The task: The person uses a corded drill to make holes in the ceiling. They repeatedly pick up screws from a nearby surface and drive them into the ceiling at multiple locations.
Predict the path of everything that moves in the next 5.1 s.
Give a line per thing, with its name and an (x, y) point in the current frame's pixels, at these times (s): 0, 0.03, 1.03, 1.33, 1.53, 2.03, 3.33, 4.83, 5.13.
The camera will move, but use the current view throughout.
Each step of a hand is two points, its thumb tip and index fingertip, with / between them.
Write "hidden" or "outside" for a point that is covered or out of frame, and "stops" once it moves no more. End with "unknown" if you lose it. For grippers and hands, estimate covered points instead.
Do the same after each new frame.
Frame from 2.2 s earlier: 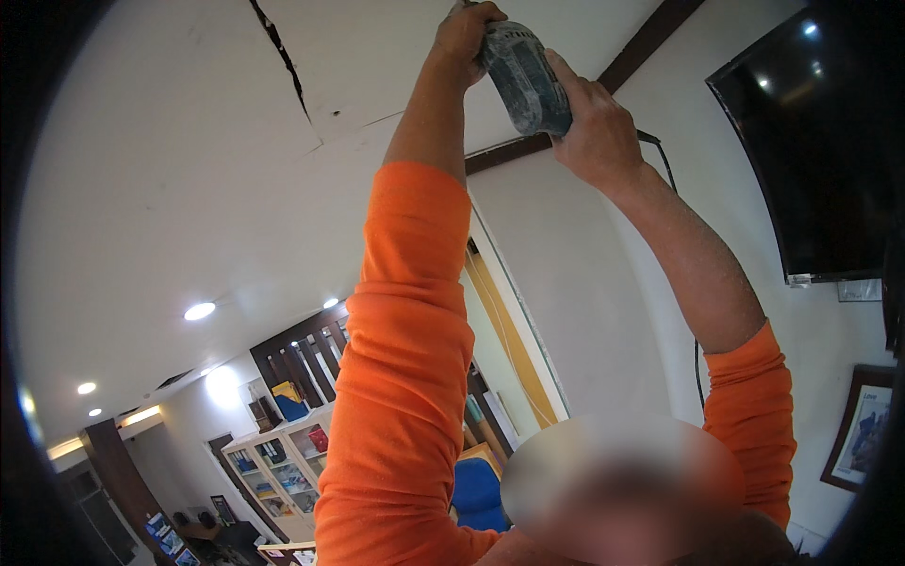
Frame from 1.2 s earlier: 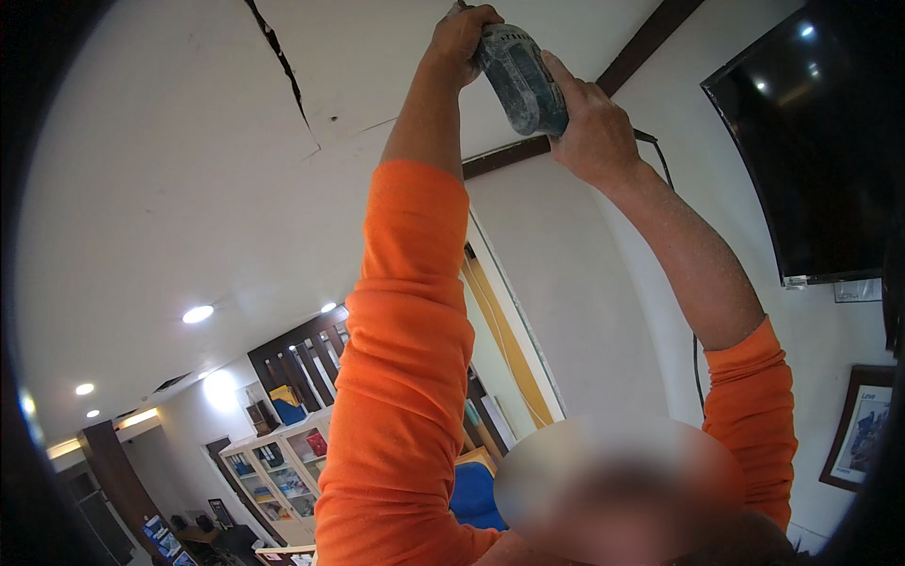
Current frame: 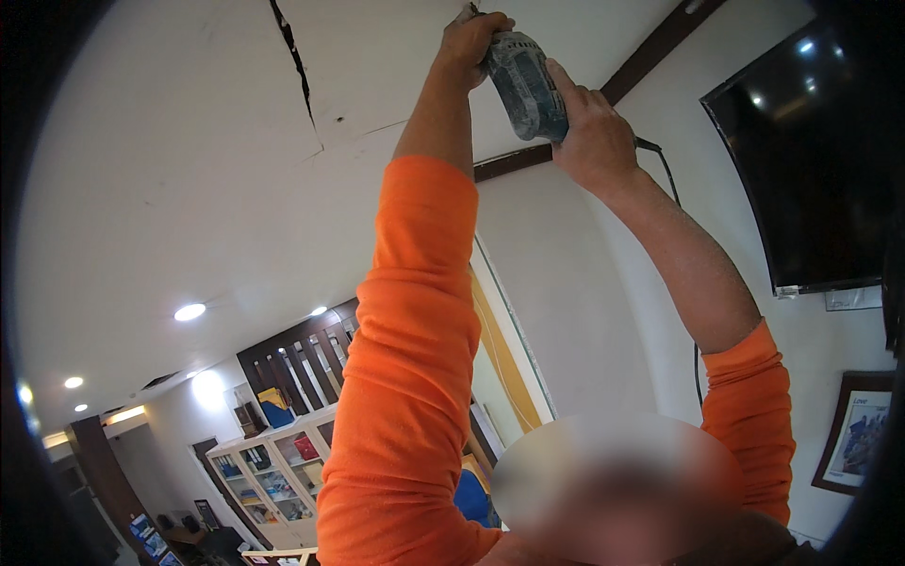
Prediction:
teal corded drill: (525, 85) (523, 85) (528, 78) (529, 77) (528, 77) (528, 73) (528, 65) (703, 384) (671, 420)
left hand: (506, 20)/(498, 18) (508, 21)/(498, 18) (524, 28)/(491, 23) (521, 24)/(504, 23) (516, 24)/(524, 28) (518, 20)/(524, 25) (510, 13)/(518, 19) (497, 563)/(493, 553) outside
right hand: (557, 131)/(556, 60) (558, 131)/(556, 60) (561, 125)/(555, 54) (564, 121)/(557, 50) (561, 120)/(556, 50) (562, 114)/(555, 46) (570, 98)/(549, 36) (693, 420)/(702, 373) (671, 418)/(683, 361)

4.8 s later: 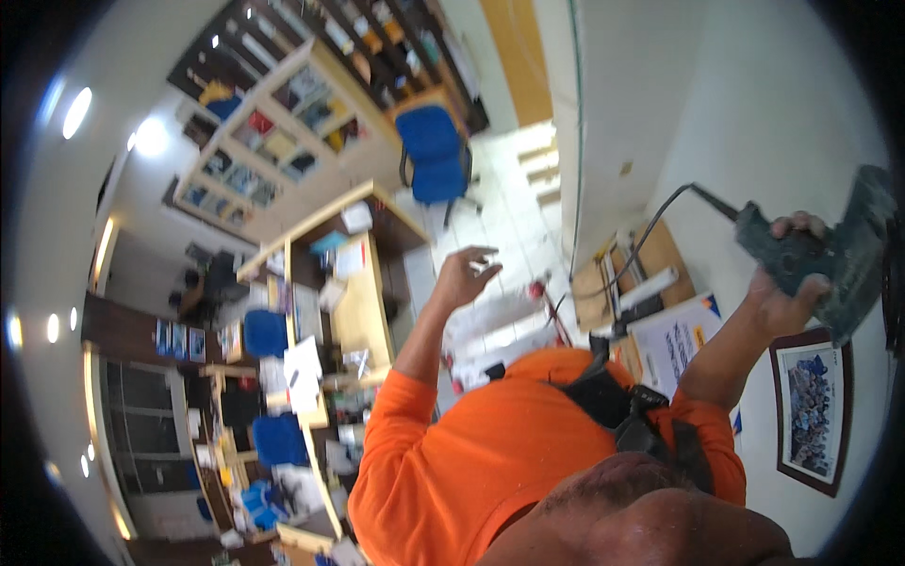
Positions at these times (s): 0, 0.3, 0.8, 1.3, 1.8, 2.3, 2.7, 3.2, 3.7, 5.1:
teal corded drill: (837, 255) (794, 250) (782, 244) (790, 248) (744, 163) (767, 103) (789, 67) hidden hidden hidden
left hand: (499, 268)/(495, 252) (490, 308)/(481, 292) (530, 350)/(531, 344) (534, 345)/(531, 347) (544, 59)/(551, 64) unknown
right hand: (818, 291)/(832, 225) (807, 264)/(837, 205) (805, 250)/(822, 203) (805, 263)/(815, 198) (696, 219)/(731, 185) (726, 153)/(810, 128) (758, 115)/(841, 106) unknown

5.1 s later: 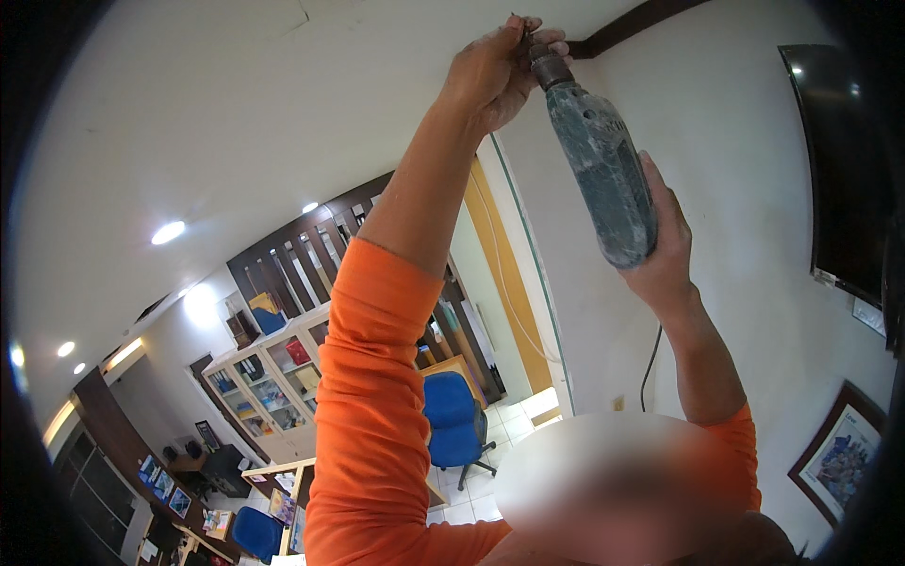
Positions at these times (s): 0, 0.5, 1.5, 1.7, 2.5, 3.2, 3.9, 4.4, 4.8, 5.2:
teal corded drill: (601, 170) (593, 50) (561, 8) (565, 7) (567, 4) (561, 3) (574, 1) (570, 1) (561, 2) (560, 1)
left hand: (513, 13)/(538, 27) outside outside outside outside outside outside outside outside outside
right hand: (605, 225)/(646, 155) (626, 101)/(626, 36) (610, 44)/outside (612, 42)/outside (607, 38)/outside (605, 41)/outside (623, 38)/outside (619, 38)/outside (608, 40)/outside (608, 42)/outside

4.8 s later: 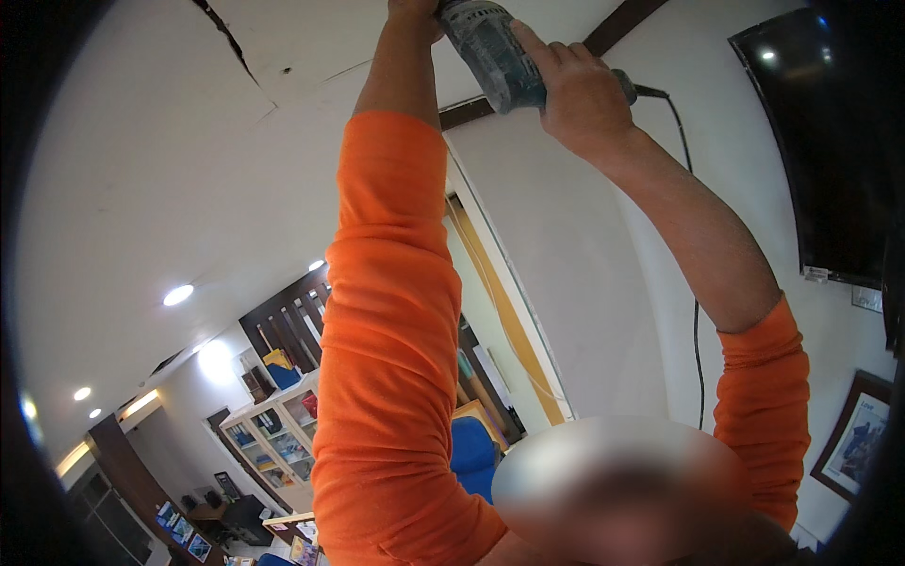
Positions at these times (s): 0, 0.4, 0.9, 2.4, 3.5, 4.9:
left hand: outside outside outside outside outside (479, 6)/(489, 5)

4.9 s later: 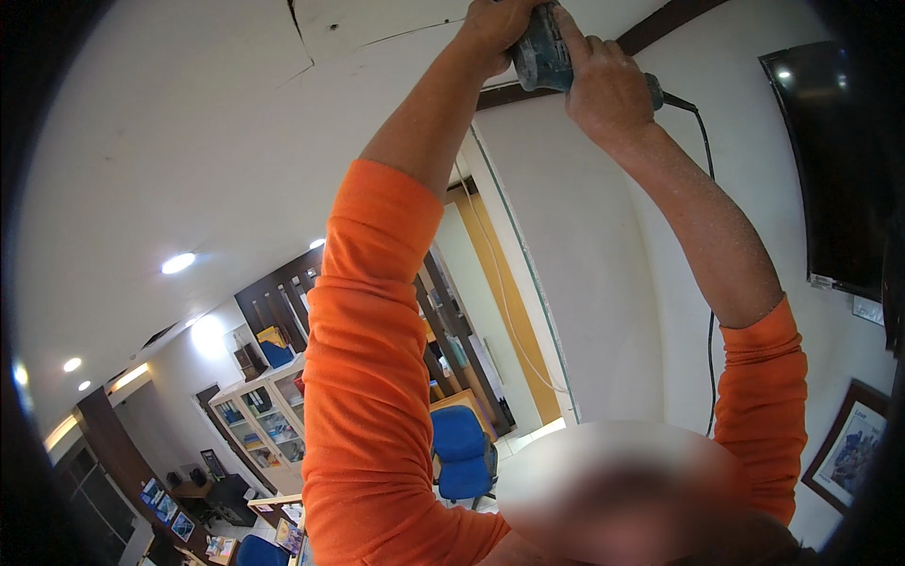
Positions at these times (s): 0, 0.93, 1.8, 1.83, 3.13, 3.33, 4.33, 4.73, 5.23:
teal corded drill: (542, 47) (545, 41) (548, 48) (549, 49) (589, 81) (642, 240) (572, 489) (584, 495) (585, 517)
left hand: outside outside outside outside (581, 30)/(556, 33) (624, 206)/(578, 160) (588, 493)/(582, 489) (602, 506)/(591, 492) (605, 528)/(599, 517)
right hand: (581, 74)/(573, 11) (588, 65)/(576, 10) (593, 67)/(575, 15) (593, 67)/(576, 13) (621, 128)/(615, 60) (637, 286)/(675, 228) (535, 533)/(544, 508) (565, 525)/(579, 502) (707, 212)/(732, 134)

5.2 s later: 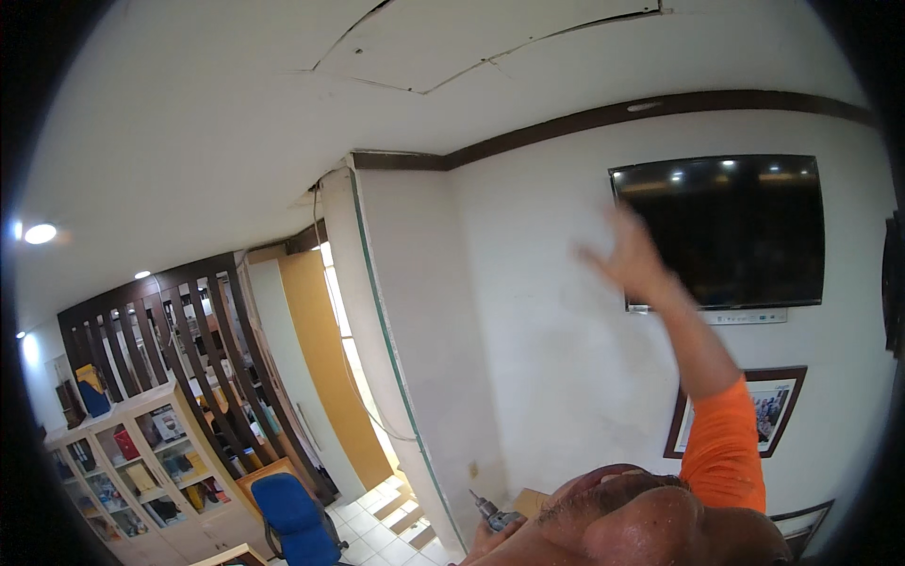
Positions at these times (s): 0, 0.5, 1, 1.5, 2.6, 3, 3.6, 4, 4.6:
teal corded drill: (499, 519) (520, 519) (515, 525) (530, 529) (504, 542) (514, 533) (495, 523) (494, 527) (521, 499)
left hand: (525, 519)/(510, 517) (539, 518)/(523, 511) (527, 517)/(514, 510) (529, 518)/(509, 509) (511, 533)/(495, 524) (524, 530)/(494, 515) (471, 502)/(465, 509) (479, 509)/(457, 512) outside
right hand: (578, 255)/(597, 212) outside outside outside (514, 541)/(504, 508) (517, 551)/(513, 516) (523, 549)/(497, 504) (525, 561)/(504, 506) (538, 528)/(530, 515)

